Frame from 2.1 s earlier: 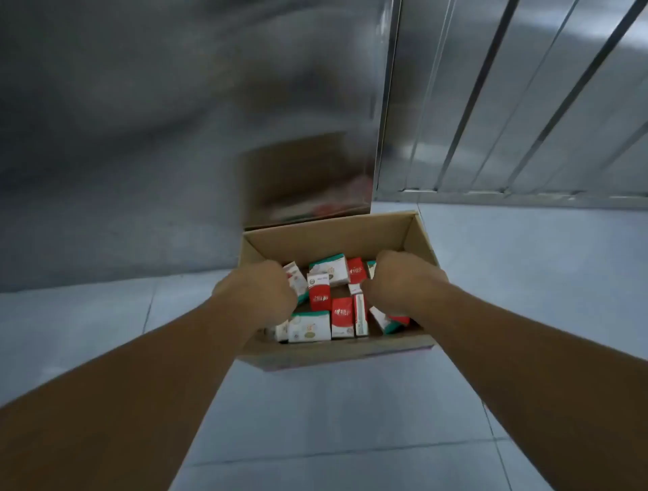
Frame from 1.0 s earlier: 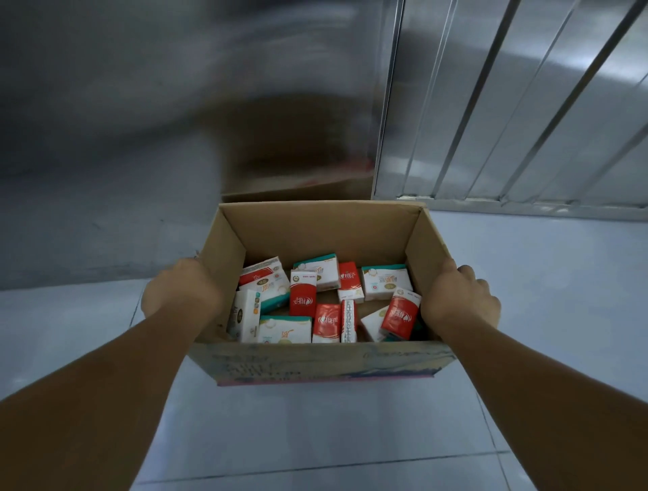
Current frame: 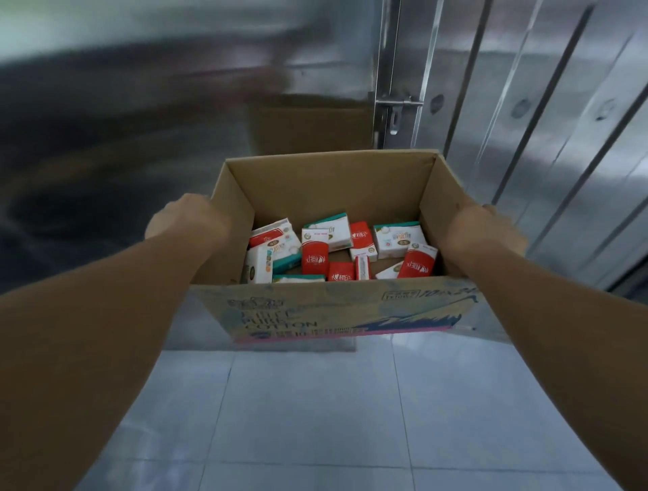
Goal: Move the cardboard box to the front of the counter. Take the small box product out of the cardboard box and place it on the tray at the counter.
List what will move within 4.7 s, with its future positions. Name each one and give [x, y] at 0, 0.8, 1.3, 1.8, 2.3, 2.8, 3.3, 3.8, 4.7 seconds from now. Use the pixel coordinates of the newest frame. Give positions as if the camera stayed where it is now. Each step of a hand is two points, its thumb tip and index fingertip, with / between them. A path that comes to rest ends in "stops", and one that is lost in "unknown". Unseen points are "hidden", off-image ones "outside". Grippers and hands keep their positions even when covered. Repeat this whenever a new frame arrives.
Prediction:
red and white tissue pack: [315, 251] outside hidden hidden hidden hidden hidden hidden hidden
white and teal tissue pack: [285, 251] outside hidden hidden hidden hidden hidden hidden hidden
right hand: [452, 234]/[462, 217] outside unknown

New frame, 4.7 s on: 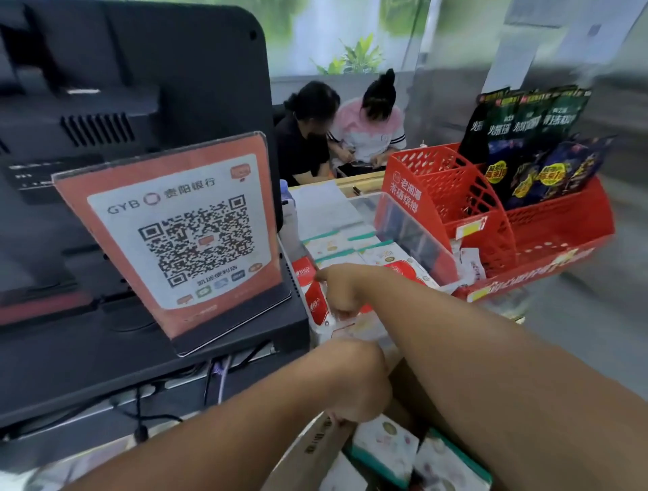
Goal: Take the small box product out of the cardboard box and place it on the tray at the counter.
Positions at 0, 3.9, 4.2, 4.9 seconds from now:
open cardboard box: [405, 445] hidden [566, 476] [481, 467]
white and teal tissue pack: [385, 448] hidden [563, 471] [448, 468]
white and teal tissue pack: [451, 467] hidden [563, 427] [481, 409]
red and white tissue pack: hidden hidden [593, 470] [517, 402]
white and teal tissue pack: [342, 476] hidden outside outside
right hand: [343, 301]/[324, 276] [394, 245]/[424, 256] [510, 299]/[510, 302] [426, 317]/[406, 304]

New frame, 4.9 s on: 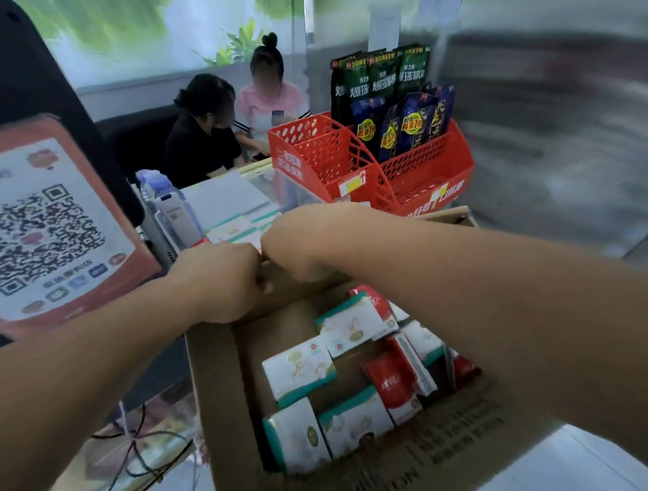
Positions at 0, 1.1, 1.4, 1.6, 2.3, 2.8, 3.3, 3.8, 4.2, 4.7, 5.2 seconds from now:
open cardboard box: [354, 370] [337, 376] [348, 350] [339, 320] [309, 306] [317, 315] [353, 379] [349, 420] [341, 380] [318, 326] [319, 327]
white and teal tissue pack: [299, 371] [295, 358] [281, 183] [257, 177] [257, 214] stops
white and teal tissue pack: [350, 324] [332, 385] [323, 372] [331, 351] [318, 323] [317, 338] [336, 376] [345, 418] [330, 295] [261, 209] [272, 223]
red and white tissue pack: [376, 309] [348, 331] [340, 337] [341, 317] [322, 301] [322, 309] [347, 339] [358, 368] [347, 375] [328, 334] [321, 331]
red and white tissue pack: [392, 387] [356, 424] [344, 406] hidden hidden hidden [359, 427] outside [340, 440] hidden hidden
red and white tissue pack: [413, 364] [383, 410] [369, 398] hidden hidden hidden [384, 416] outside hidden hidden hidden
red and white tissue pack: [461, 366] [419, 389] [411, 381] hidden hidden hidden [420, 396] [422, 415] [423, 433] hidden hidden
white and teal tissue pack: [297, 436] [249, 459] hidden hidden hidden hidden [256, 453] outside hidden hidden hidden
white and teal tissue pack: hidden hidden [366, 326] [369, 305] [342, 285] [344, 296] [381, 338] [401, 387] [381, 366] [352, 314] [343, 308]
left hand: [275, 276]/[258, 269] [262, 292]/[236, 292] [260, 293]/[234, 296] [269, 282]/[249, 281] [261, 287]/[252, 280] [261, 283]/[254, 281] [281, 294]/[265, 290] [296, 318]/[267, 315] [272, 312]/[250, 309] [253, 298]/[251, 303] [246, 302]/[245, 303]
right hand: [283, 259]/[271, 254] [314, 386]/[291, 329] [295, 209]/[293, 166] [276, 205]/[268, 167] [270, 215]/[252, 201] [249, 203]/[237, 200] [310, 315]/[328, 313] [347, 444]/[331, 386] [317, 312]/[314, 265] [273, 220]/[257, 200] [278, 227]/[268, 211]

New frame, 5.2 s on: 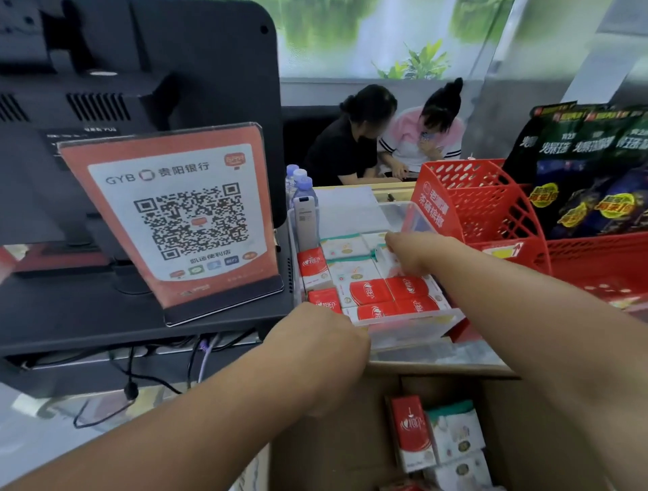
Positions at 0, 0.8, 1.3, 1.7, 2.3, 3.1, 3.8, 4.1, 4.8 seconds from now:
open cardboard box: [415, 435] outside outside [425, 458] [413, 452] outside outside [408, 487] [397, 447]
red and white tissue pack: [411, 432] outside [405, 484] [410, 232] [401, 281] [413, 279] stops
red and white tissue pack: hidden outside outside outside outside outside outside [421, 250] [423, 301]
white and teal tissue pack: [455, 431] hidden hidden outside [449, 441] outside outside outside [427, 441]
left hand: [343, 355]/[342, 359] [413, 394]/[389, 380] [382, 392]/[359, 375] [368, 369]/[355, 358] [356, 359]/[348, 350] [385, 392]/[362, 376] [370, 392]/[357, 380] [355, 382]/[342, 372] [339, 364]/[329, 359]
right hand: [395, 268]/[390, 246] [441, 485]/outside outside/[406, 477] [400, 252]/[408, 218] [416, 282]/[390, 251] outside outside [428, 238]/[439, 194] [391, 285]/[402, 290]

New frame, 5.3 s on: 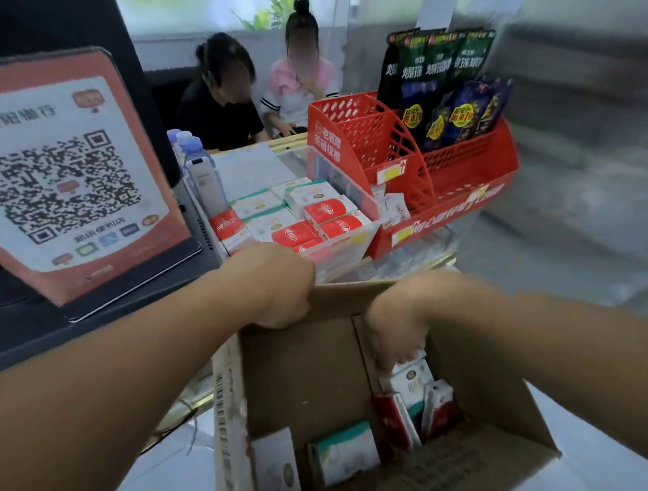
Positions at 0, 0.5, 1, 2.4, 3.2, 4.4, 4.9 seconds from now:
open cardboard box: [364, 390] [362, 423] [354, 344] [347, 381] [333, 406] [317, 326] [325, 367]
red and white tissue pack: [397, 421] [406, 462] [295, 157] hidden hidden hidden hidden
red and white tissue pack: [438, 408] hidden hidden [433, 397] [421, 433] [282, 233] [282, 231]
white and teal tissue pack: [275, 461] [258, 484] hidden [283, 447] [281, 480] hidden [281, 428]
white and teal tissue pack: [388, 351] [415, 380] [385, 352] [389, 340] [395, 377] [340, 331] [355, 345]
left hand: [308, 294]/[293, 288] [328, 310]/[314, 302] [293, 293]/[287, 287] [306, 284]/[294, 275] [308, 307]/[289, 298] [246, 296]/[244, 293] [261, 296]/[254, 289]
right hand: [380, 364]/[393, 365] [393, 438]/[399, 426] [314, 145]/[318, 142] [416, 319]/[428, 323] [432, 415]/[414, 393] [293, 217]/[283, 217] [307, 253]/[323, 264]

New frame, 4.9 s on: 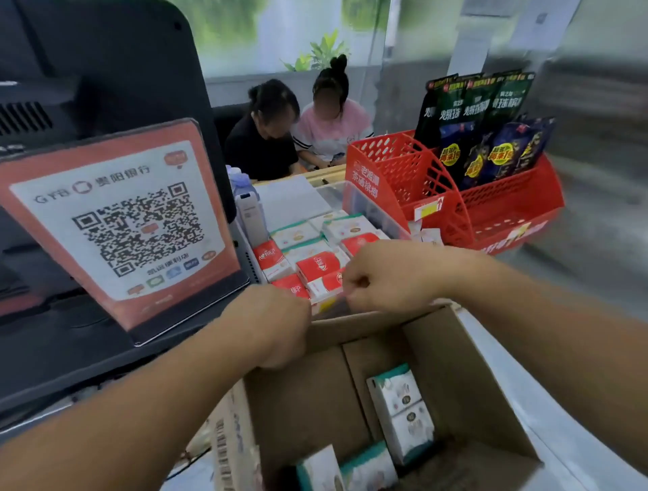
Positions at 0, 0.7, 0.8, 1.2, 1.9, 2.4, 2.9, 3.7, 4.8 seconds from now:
open cardboard box: [364, 410] [367, 465] [369, 459] [359, 428] [361, 367] [373, 373] [354, 434] [345, 446] [359, 377]
white and teal tissue pack: [319, 472] outside [298, 487] [372, 254] [293, 240] [301, 243] stops
white and teal tissue pack: [395, 390] [408, 454] [410, 454] [395, 438] [379, 380] [403, 394] [414, 426] [389, 441] [319, 183]
left hand: [304, 332]/[296, 324] [328, 352]/[320, 343] [326, 351]/[317, 343] [314, 340]/[312, 330] [288, 330]/[291, 334] [311, 330]/[312, 322] [311, 346]/[299, 343] [309, 362]/[305, 350] [299, 329]/[302, 326]
right hand: [351, 294]/[365, 306] outside/[305, 462] [287, 489]/[302, 435] [359, 252]/[343, 207] [287, 255]/[276, 232] [302, 236]/[310, 243] [370, 367]/[375, 377] [371, 456]/[400, 401] [302, 186]/[328, 177]

